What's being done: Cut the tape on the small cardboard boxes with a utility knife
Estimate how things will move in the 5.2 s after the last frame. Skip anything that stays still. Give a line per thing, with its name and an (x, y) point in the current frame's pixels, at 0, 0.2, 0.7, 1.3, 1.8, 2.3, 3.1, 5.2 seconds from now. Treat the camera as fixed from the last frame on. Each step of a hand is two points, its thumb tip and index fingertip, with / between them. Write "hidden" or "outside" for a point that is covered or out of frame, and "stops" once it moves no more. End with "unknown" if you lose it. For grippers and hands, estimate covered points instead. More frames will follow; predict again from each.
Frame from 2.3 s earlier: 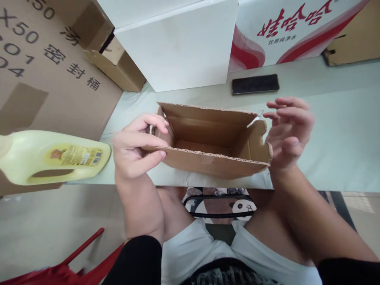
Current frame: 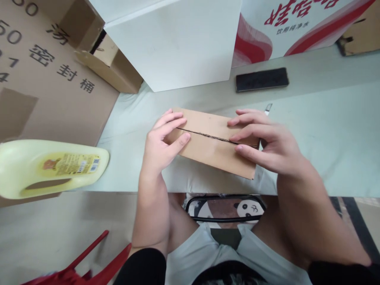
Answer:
small brown cardboard box with clear tape: (215, 141) (214, 141) (213, 142) (201, 125) (209, 117) (228, 109) (224, 129) (231, 131)
left hand: (191, 135)/(187, 122) (190, 133)/(188, 122) (185, 128)/(186, 123) (162, 119)/(158, 116) (168, 119)/(170, 123) (184, 120)/(202, 129) (187, 128)/(190, 112) (221, 150)/(230, 134)
right hand: (232, 148)/(229, 144) (233, 147)/(228, 146) (240, 144)/(232, 140) (242, 140)/(237, 115) (235, 149)/(251, 96) (258, 122)/(274, 75) (235, 129)/(234, 105) unknown

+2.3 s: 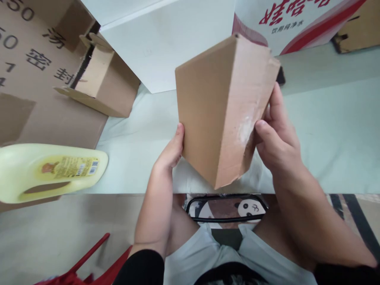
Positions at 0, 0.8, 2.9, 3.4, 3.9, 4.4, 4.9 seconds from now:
small brown cardboard box with clear tape: (224, 109) (221, 129) (228, 130) (219, 130) stops
white utility knife: (259, 115) (259, 115) hidden (253, 146) (261, 154) (255, 150) (256, 152)
left hand: (181, 121)/(199, 130) (183, 129)/(186, 113) (219, 150)/(227, 134) (221, 152)/(226, 134) (224, 157)/(221, 132) stops
right hand: (254, 121)/(268, 75) (232, 129)/(231, 105) unknown

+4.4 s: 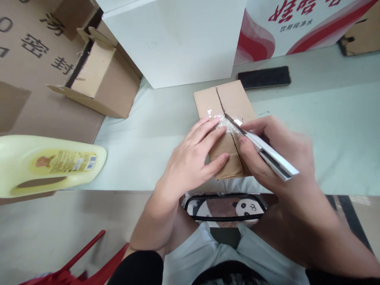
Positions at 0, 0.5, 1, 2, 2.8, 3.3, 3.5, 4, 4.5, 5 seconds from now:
white utility knife: (264, 148) (266, 150) (262, 148) (264, 148) (264, 148) (276, 154) (267, 151) (277, 157) (270, 156) (275, 160)
right hand: (240, 140)/(240, 135) (244, 140)/(244, 138) (240, 140)/(240, 137) (241, 139)/(241, 136) (240, 141)/(241, 137) (246, 141)/(248, 140) (240, 142)/(242, 138) (248, 145)/(250, 144) (243, 144)/(243, 144) (245, 147)/(248, 146)

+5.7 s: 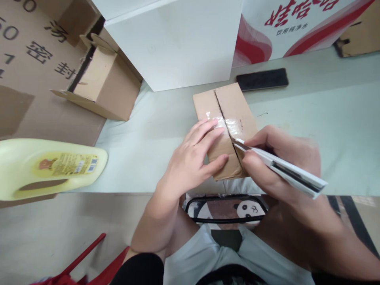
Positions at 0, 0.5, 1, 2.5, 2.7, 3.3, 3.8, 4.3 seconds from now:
small brown cardboard box with clear tape: (226, 130) (227, 130) (232, 131) (203, 120) (206, 111) (213, 118) (207, 115) (213, 119)
white utility knife: (280, 166) (310, 190) (332, 125) hidden hidden hidden (246, 147) hidden
left hand: (228, 154)/(226, 131) (227, 155)/(226, 130) (225, 154)/(221, 130) (166, 120)/(162, 115) (161, 118)/(155, 113) (158, 113)/(170, 122) (174, 121)/(169, 115) (181, 135)/(174, 126)
right hand: (247, 152)/(248, 154) (256, 160)/(261, 168) (304, 121)/(312, 103) (250, 140)/(241, 136) (248, 132)/(238, 121) (240, 129)/(254, 99) (239, 127)/(255, 102) (240, 129)/(242, 120)

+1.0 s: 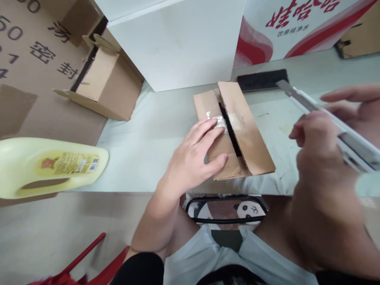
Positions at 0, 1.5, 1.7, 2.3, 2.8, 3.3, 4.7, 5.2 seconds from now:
small brown cardboard box with clear tape: (233, 131) (204, 120) (207, 111) (215, 119) (208, 115) (214, 119) (207, 137) (213, 144)
white utility knife: (332, 125) hidden hidden hidden (249, 146) stops
left hand: (226, 154)/(222, 130) (168, 120)/(164, 115) (162, 117)/(156, 113) (159, 113)/(172, 122) (175, 120)/(171, 115) (182, 135)/(175, 126) unknown
right hand: (305, 122)/(313, 104) (250, 140)/(242, 136) (249, 132)/(239, 121) (241, 129)/(255, 99) (239, 127)/(256, 103) (241, 129)/(243, 121) (266, 128)/(264, 119) unknown

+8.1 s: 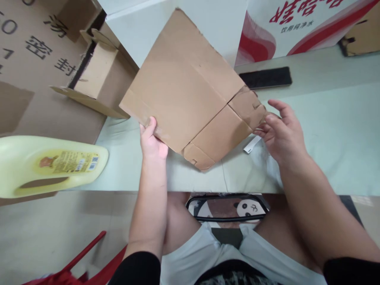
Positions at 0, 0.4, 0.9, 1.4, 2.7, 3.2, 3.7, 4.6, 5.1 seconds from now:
small brown cardboard box with clear tape: (190, 95) (199, 106) (199, 106) (202, 91) hidden hidden (363, 34) stops
left hand: (153, 114)/(148, 109) (162, 115)/(157, 112) (165, 115)/(158, 110) (156, 113)/(156, 112) (169, 118)/(172, 127) (173, 116)/(180, 122) (172, 116)/(179, 122) (150, 114)/(157, 124) unknown
right hand: (260, 117)/(266, 104) (252, 124)/(250, 120) (250, 124)/(251, 123) (260, 123)/(253, 123) unknown

